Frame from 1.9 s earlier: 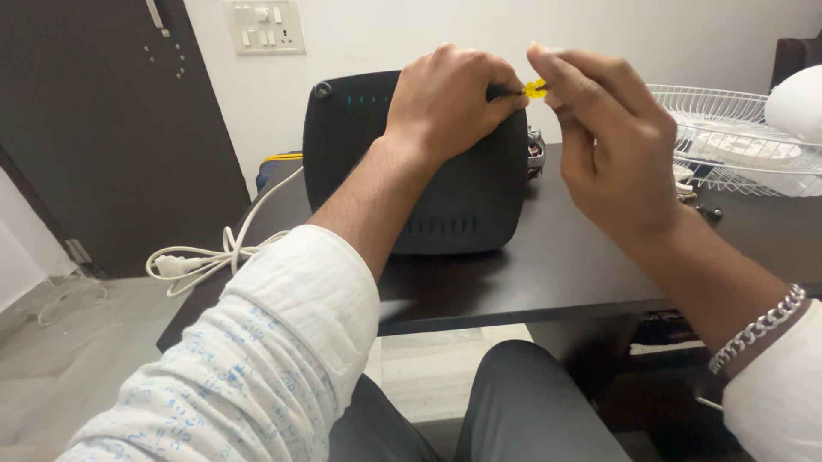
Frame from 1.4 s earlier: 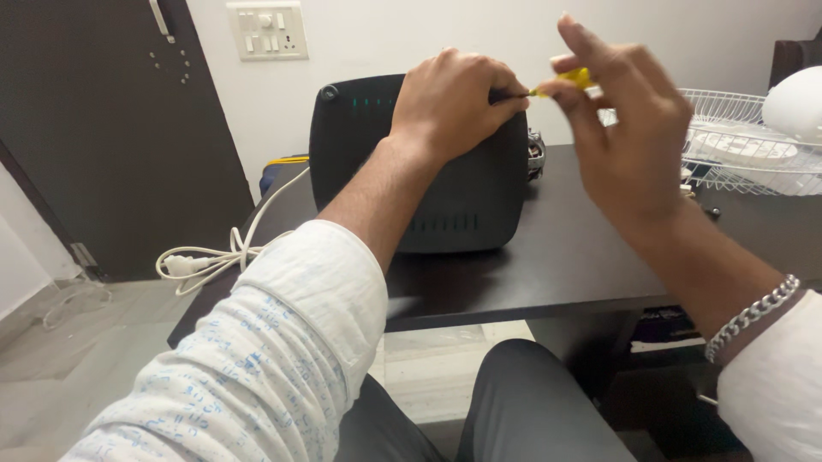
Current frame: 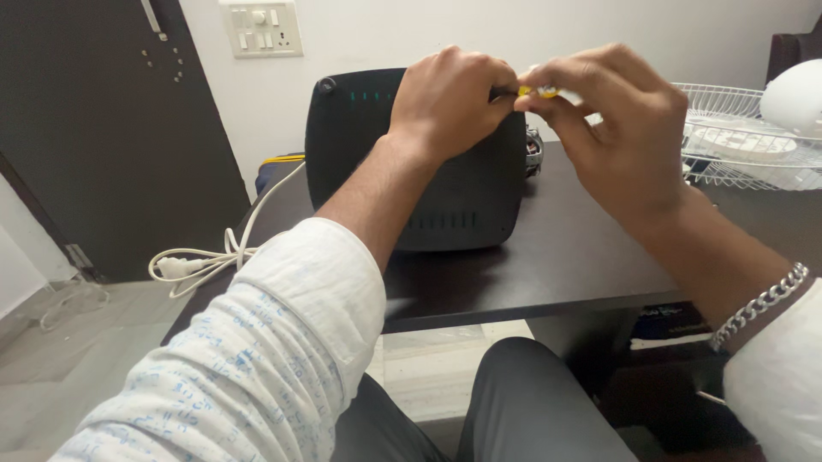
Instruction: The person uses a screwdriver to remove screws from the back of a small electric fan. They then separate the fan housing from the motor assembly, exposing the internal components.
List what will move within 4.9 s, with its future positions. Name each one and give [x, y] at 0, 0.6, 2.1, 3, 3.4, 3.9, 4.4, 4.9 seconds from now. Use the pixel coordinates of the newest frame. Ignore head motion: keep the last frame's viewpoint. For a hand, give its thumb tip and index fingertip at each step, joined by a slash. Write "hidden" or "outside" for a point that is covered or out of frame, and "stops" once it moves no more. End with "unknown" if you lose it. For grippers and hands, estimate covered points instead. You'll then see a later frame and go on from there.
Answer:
yellow screwdriver: [538, 91] [540, 95] [560, 68] [555, 69] [545, 70] [551, 62] [560, 62] [553, 66]
right hand: [525, 101]/[532, 77] [519, 102]/[543, 73] [593, 66]/[577, 27] [578, 70]/[568, 45] [559, 69]/[546, 32] [582, 58]/[562, 19] [593, 57]/[580, 26] [583, 66]/[564, 29]

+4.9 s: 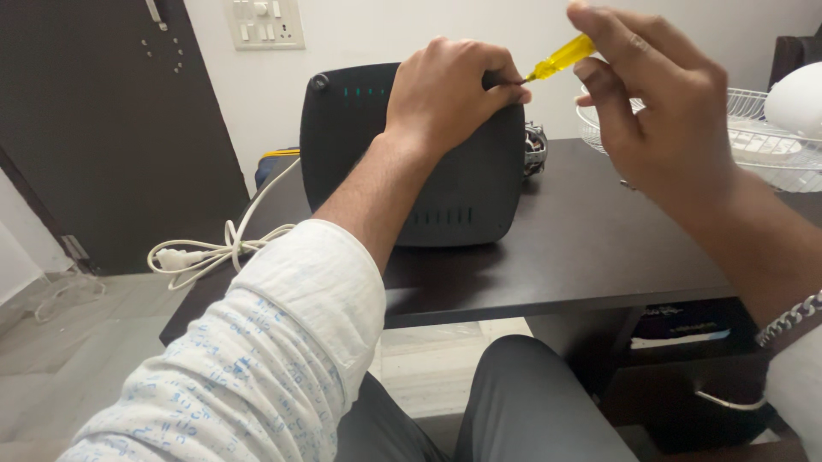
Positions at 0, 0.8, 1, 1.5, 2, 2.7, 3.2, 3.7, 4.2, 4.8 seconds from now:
yellow screwdriver: [563, 58] [558, 62] [559, 69] [553, 69] [552, 68] [566, 87] [800, 92] [743, 203] [747, 201] [655, 181]
small black rubber foot: hidden hidden hidden hidden hidden hidden [707, 213] [707, 213] [706, 215] [608, 189]
left hand: [530, 96]/[512, 86] [528, 96]/[512, 86] [528, 97]/[512, 87] [526, 95]/[512, 87] [528, 96]/[514, 89] [528, 96]/[515, 87] [507, 97]/[510, 75] [505, 106]/[513, 78] [509, 101]/[514, 77] [454, 32]/[433, 10]
right hand: [593, 58]/[576, 18] [577, 64]/[582, 38] [559, 74]/[580, 51] [571, 63]/[562, 23] [574, 61]/[560, 45] [543, 73]/[600, 83] [777, 81]/[784, 75] [704, 216]/[709, 210] [708, 219]/[714, 216] [615, 198]/[617, 202]

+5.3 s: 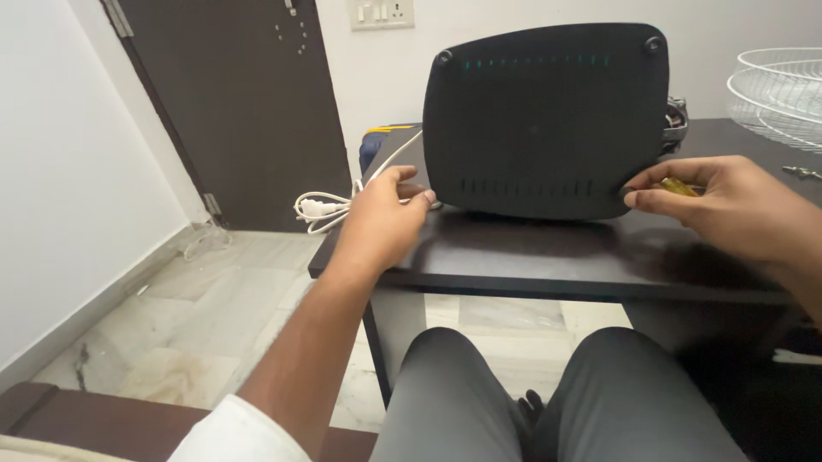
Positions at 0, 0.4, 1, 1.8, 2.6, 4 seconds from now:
yellow screwdriver: [678, 187] [658, 189] [517, 196] [504, 199] hidden hidden
small black rubber foot: [624, 195] [604, 201] [473, 205] [456, 204] stops
left hand: [426, 187]/[413, 164] [446, 186]/[429, 158] [466, 176]/[448, 186] [468, 173]/[449, 180] [467, 175]/[458, 186] [466, 185]/[453, 189]
right hand: [631, 198]/[628, 197] [612, 208]/[624, 200] [493, 206]/[484, 208] [478, 205]/[478, 199] [479, 202]/[480, 203] [478, 206]/[488, 199]

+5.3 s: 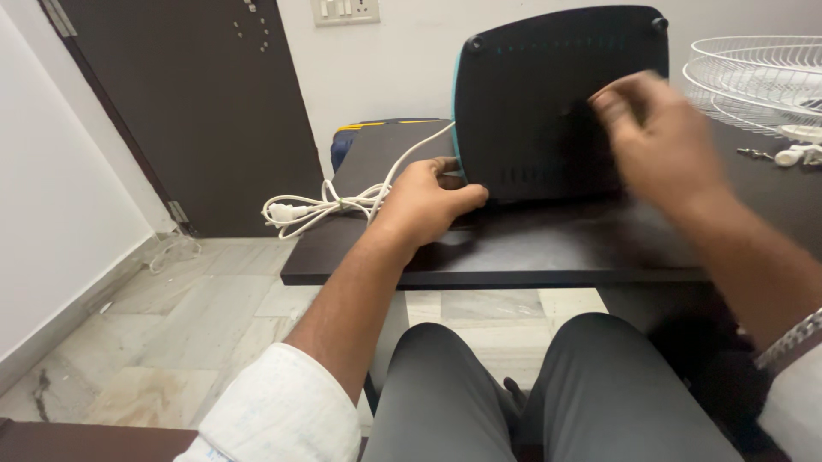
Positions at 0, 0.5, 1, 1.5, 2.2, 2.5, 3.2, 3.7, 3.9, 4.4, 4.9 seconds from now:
yellow screwdriver: hidden hidden hidden hidden hidden [683, 148] [563, 202] [538, 230] [530, 226] [514, 223] [520, 209]
left hand: [484, 196]/[470, 171] [477, 196]/[466, 176] [474, 198]/[465, 181] [475, 199]/[464, 176] [473, 193]/[461, 172] [478, 194]/[464, 171] [486, 207]/[452, 165] stops
right hand: [597, 95]/[605, 92] [619, 142]/[638, 151] [613, 148]/[629, 153] [620, 151]/[635, 157] [617, 151]/[632, 159] [630, 160]/[671, 180] [528, 200]/[541, 183] [501, 227]/[523, 213] [502, 226]/[508, 209] [497, 225]/[493, 203] [498, 217]/[491, 198]

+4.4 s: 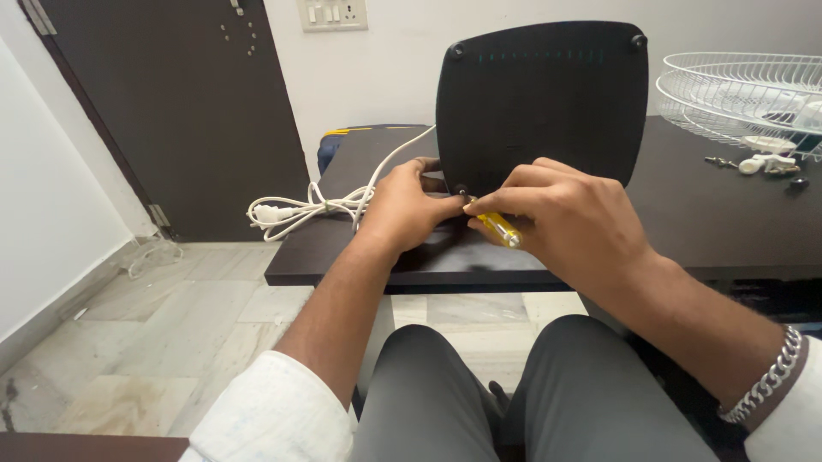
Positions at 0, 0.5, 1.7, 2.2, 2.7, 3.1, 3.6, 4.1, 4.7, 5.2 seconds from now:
yellow screwdriver: [496, 225] [502, 211] [477, 198] [487, 197] [488, 202] [474, 202] [470, 201] [469, 201] [469, 200] [484, 202]
left hand: [467, 205]/[441, 170] [468, 207]/[439, 173] [468, 208]/[463, 184] [469, 206]/[466, 183] [469, 202]/[467, 181] [468, 204]/[466, 183] stops
right hand: [479, 228]/[475, 206] [480, 219]/[473, 201] [501, 228]/[475, 202] [499, 215]/[486, 192] [492, 236]/[481, 223] [485, 244]/[471, 227] [482, 234]/[469, 221] [488, 225]/[468, 209] [482, 232]/[461, 225] [497, 223]/[473, 190]

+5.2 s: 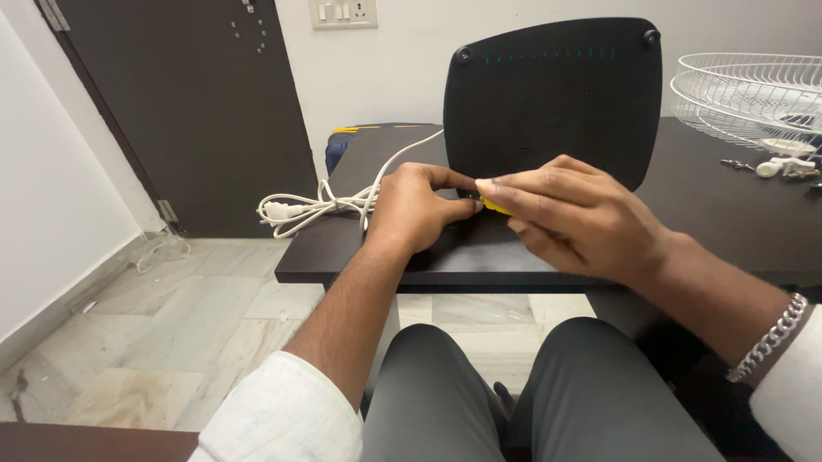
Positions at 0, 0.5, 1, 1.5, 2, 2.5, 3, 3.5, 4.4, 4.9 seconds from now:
black table fan base: [552, 113] [552, 113] [554, 110] [554, 113] [550, 111] [549, 113] [547, 112] [546, 113] [546, 111] [532, 110]
yellow screwdriver: [495, 204] [520, 226] [522, 225] [504, 199] [486, 200] [493, 210] [499, 219] [505, 228] [525, 203] [744, 157]
small black rubber foot: [469, 194] [472, 195] [472, 192] [472, 194] [469, 195] [468, 195] [464, 196] [465, 199] [468, 199] [448, 180]
left hand: [476, 209]/[472, 188] [476, 208]/[472, 185] [477, 207]/[471, 186] [480, 207]/[473, 186] [475, 209]/[470, 187] [472, 208]/[469, 187] [473, 210]/[467, 187] [473, 211]/[469, 188] [471, 210]/[466, 188] [450, 191]/[440, 172]
right hand: [508, 225]/[484, 193] [509, 244]/[505, 215] [506, 239]/[515, 215] [517, 217]/[500, 182] [507, 225]/[494, 205] [520, 213]/[491, 208] [493, 237]/[480, 215] [499, 228]/[495, 216] [504, 206]/[545, 193] [786, 69]/[756, 98]

